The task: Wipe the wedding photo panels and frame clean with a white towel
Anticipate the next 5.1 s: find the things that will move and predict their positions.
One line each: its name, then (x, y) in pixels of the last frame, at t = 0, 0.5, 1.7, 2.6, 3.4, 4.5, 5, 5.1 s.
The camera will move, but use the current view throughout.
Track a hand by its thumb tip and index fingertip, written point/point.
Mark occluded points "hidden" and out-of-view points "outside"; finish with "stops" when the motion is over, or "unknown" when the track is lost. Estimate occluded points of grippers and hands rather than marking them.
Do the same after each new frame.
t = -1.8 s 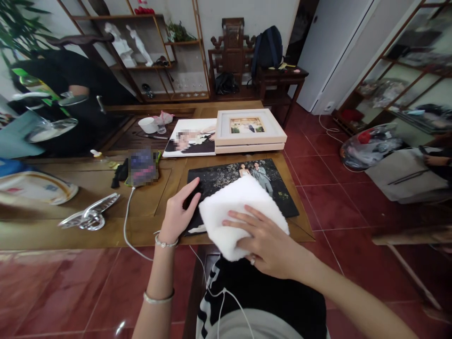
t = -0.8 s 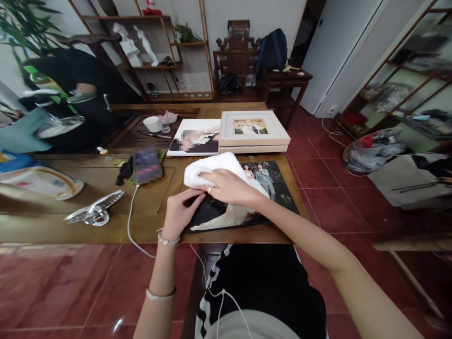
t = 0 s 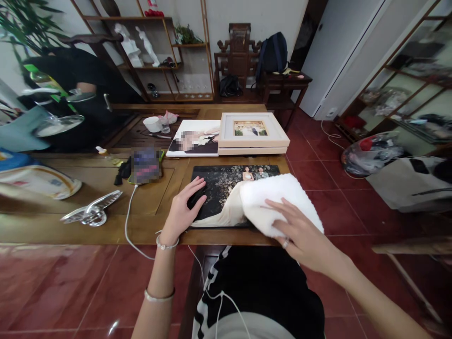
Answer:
white fluffy towel: (281, 205) (267, 185) (272, 202) (267, 214) (260, 220) (246, 217) (241, 172) (242, 184)
right hand: (282, 233)/(268, 233) (263, 201)/(254, 199) (271, 226)/(262, 227) (271, 243)/(252, 240) (255, 252)/(243, 249) (237, 255)/(226, 247) (230, 191)/(221, 184) (230, 207)/(220, 201)

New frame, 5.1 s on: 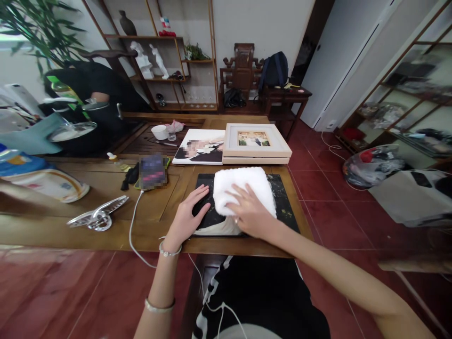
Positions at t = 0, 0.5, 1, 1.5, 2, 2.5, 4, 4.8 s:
white fluffy towel: (244, 193) (245, 205) (228, 188) (237, 239) (228, 172) (248, 177) (278, 198) (290, 238)
left hand: (210, 203)/(212, 189) (209, 203)/(213, 191) (200, 199)/(204, 182) (204, 201)/(210, 187) (217, 207)/(217, 193) (215, 208)/(216, 191) stops
right hand: (232, 216)/(223, 209) (238, 232)/(227, 225) (216, 210)/(207, 204) (229, 281)/(219, 273) (235, 188)/(215, 183) (257, 194)/(235, 188) (275, 218)/(271, 218) (292, 270)/(287, 276)

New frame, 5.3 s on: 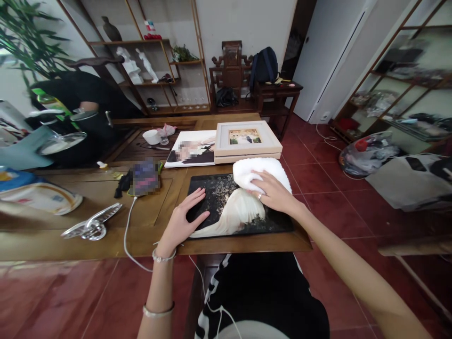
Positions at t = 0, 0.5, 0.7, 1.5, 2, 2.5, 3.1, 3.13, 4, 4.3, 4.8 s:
white fluffy towel: (261, 178) (276, 232) (267, 217) (254, 202) (251, 202) (250, 197) (242, 194) (241, 190) (243, 220) (235, 182) (221, 208)
left hand: (210, 212)/(209, 194) (209, 211)/(209, 194) (209, 211)/(209, 194) (209, 211)/(209, 194) (206, 209)/(209, 194) (206, 209)/(208, 193) (206, 209)/(208, 193) (206, 209)/(208, 193) (206, 208)/(209, 194) (206, 208)/(208, 193) (187, 204)/(195, 184)
right hand: (250, 192)/(246, 188) (270, 261)/(255, 260) (261, 247)/(249, 244) (241, 226)/(235, 225) (238, 227)/(234, 222) (237, 222)/(232, 218) (228, 216)/(222, 210) (227, 210)/(222, 204) (230, 254)/(225, 248) (220, 199)/(217, 194) (210, 240)/(205, 235)

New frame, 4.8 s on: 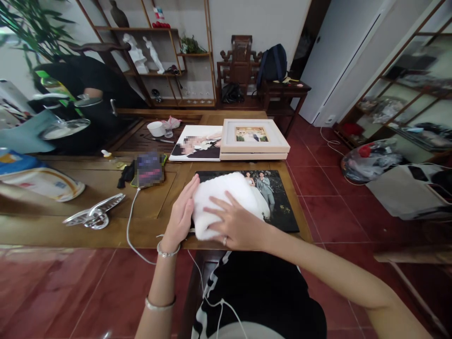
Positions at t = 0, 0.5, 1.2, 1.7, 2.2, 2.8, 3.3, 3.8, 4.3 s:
white fluffy towel: (226, 204) (255, 194) (228, 175) (273, 181) (278, 231) (272, 187) (278, 216) (274, 176) (278, 234)
left hand: (194, 198)/(202, 179) (210, 203)/(212, 189) stops
right hand: (214, 236)/(209, 230) (249, 218)/(241, 217) (216, 188)/(208, 186) (262, 193)/(256, 189) (271, 263)/(263, 261) (262, 203)/(256, 199) (272, 244)/(269, 245) (266, 189)/(261, 187) (273, 265)/(269, 264)

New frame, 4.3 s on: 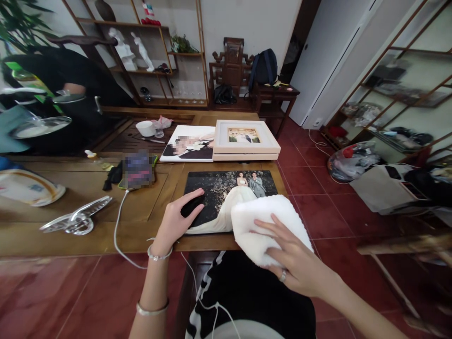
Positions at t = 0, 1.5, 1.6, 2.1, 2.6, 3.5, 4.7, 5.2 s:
white fluffy towel: (270, 231) (244, 175) (245, 179) (242, 221) (234, 179) (229, 177) (218, 161) (238, 172)
right hand: (265, 261)/(261, 260) (229, 191)/(227, 186) (230, 197)/(226, 192) (229, 259)/(227, 253) (221, 197)/(214, 191) (219, 195)/(208, 190) (228, 179)/(207, 176) (248, 187)/(227, 184)

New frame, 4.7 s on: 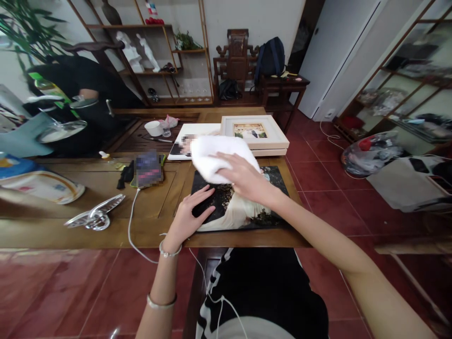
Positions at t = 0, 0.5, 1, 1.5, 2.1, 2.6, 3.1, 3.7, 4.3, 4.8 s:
white fluffy towel: (223, 158) (244, 169) (274, 173) (283, 216) (269, 178) (281, 218) (267, 186) (263, 227) (252, 176) (252, 228)
left hand: (215, 206)/(216, 190) (214, 207)/(216, 190) (214, 207)/(215, 189) (214, 207)/(215, 189) (214, 207)/(215, 189) (214, 206)/(215, 189) (213, 206)/(215, 189) (213, 206)/(216, 189) (208, 201)/(212, 187) (205, 200)/(210, 185)
right hand: (234, 177)/(213, 174) (255, 185)/(234, 182) (281, 188)/(261, 185) (296, 248)/(272, 249) (278, 200)/(256, 197) (293, 250)/(269, 252) (272, 208)/(249, 201) (267, 259)/(248, 261) (250, 195)/(234, 188) (251, 262)/(237, 263)

